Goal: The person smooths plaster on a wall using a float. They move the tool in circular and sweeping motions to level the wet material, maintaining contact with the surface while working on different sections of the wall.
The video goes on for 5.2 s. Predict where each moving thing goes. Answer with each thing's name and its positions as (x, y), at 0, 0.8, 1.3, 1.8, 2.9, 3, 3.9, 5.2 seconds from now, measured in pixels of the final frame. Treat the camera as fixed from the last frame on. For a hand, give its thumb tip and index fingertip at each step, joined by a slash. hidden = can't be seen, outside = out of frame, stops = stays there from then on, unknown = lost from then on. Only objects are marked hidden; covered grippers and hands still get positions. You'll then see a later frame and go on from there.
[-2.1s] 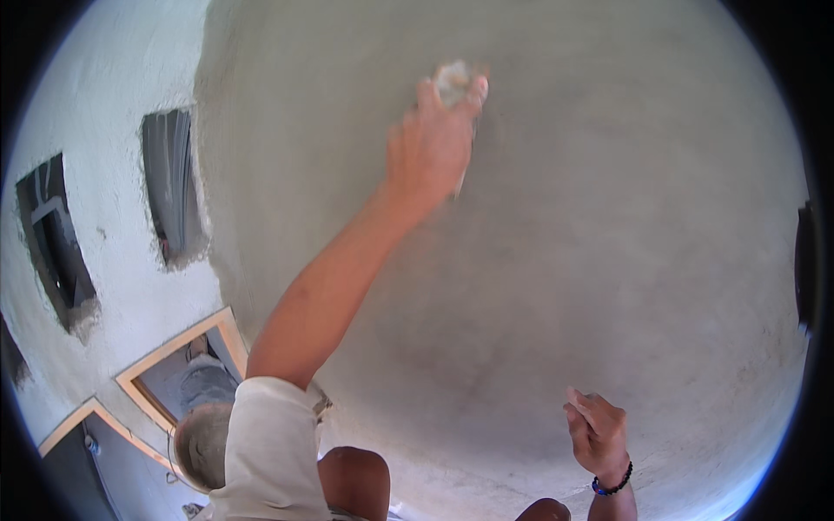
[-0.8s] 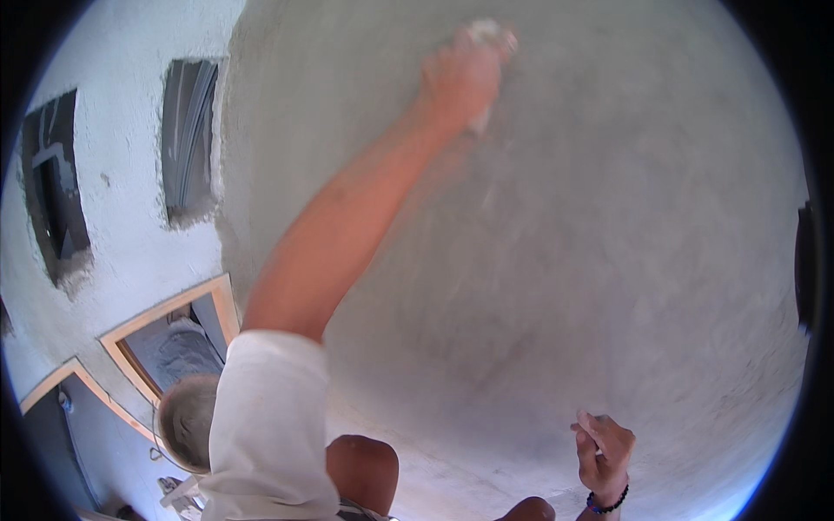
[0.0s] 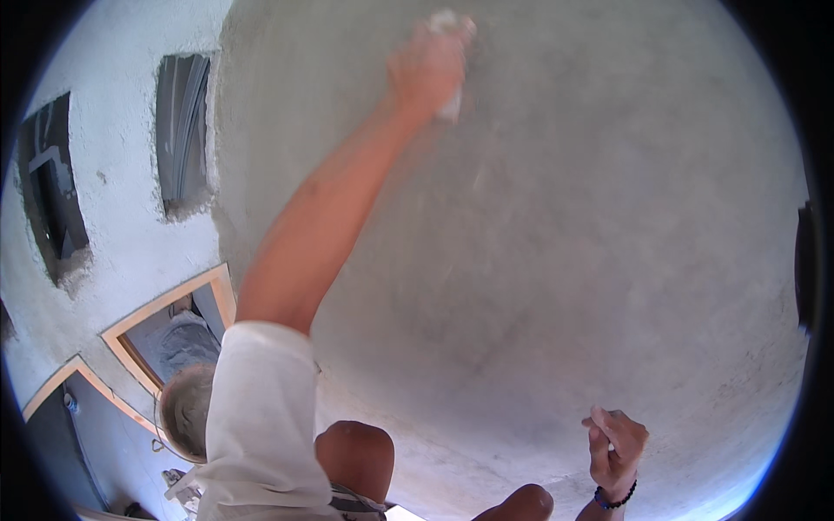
small plaster-covered hand float: (444, 63) (468, 39) (443, 18) (440, 29) (481, 50) (535, 26) (397, 55) (443, 154)
left hand: (450, 47)/(457, 28) (479, 14)/(474, 14) outside (454, 16)/(447, 4) (500, 32)/(513, 13) (552, 22)/(557, 7) (416, 33)/(408, 17) (445, 173)/(477, 143)
right hand: (598, 425)/(594, 403) (579, 419)/(575, 400) (578, 422)/(576, 404) (577, 423)/(574, 404) (575, 428)/(574, 414) (575, 424)/(573, 413) (575, 425)/(570, 412) (566, 409)/(560, 389)

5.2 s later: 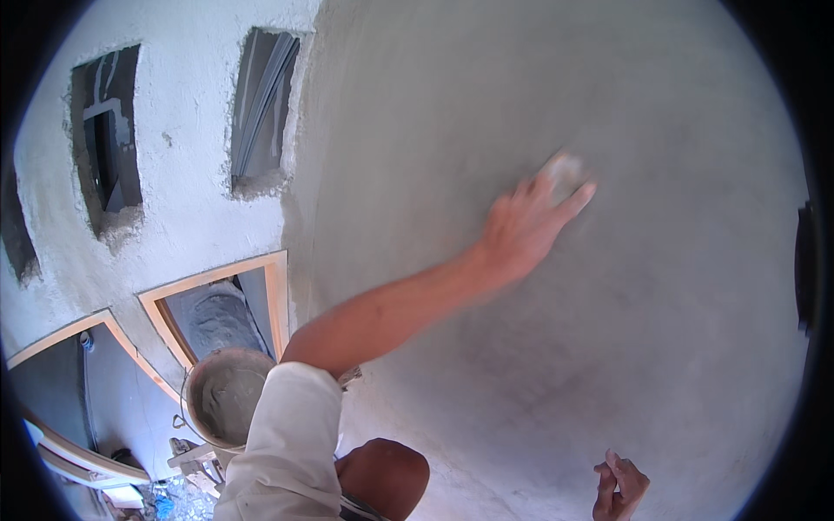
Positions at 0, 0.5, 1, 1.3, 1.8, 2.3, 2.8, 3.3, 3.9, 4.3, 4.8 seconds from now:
small plaster-covered hand float: (551, 194) (396, 7) outside outside outside outside outside hidden hidden hidden hidden
left hand: (549, 214)/(588, 191) outside outside outside outside outside unknown

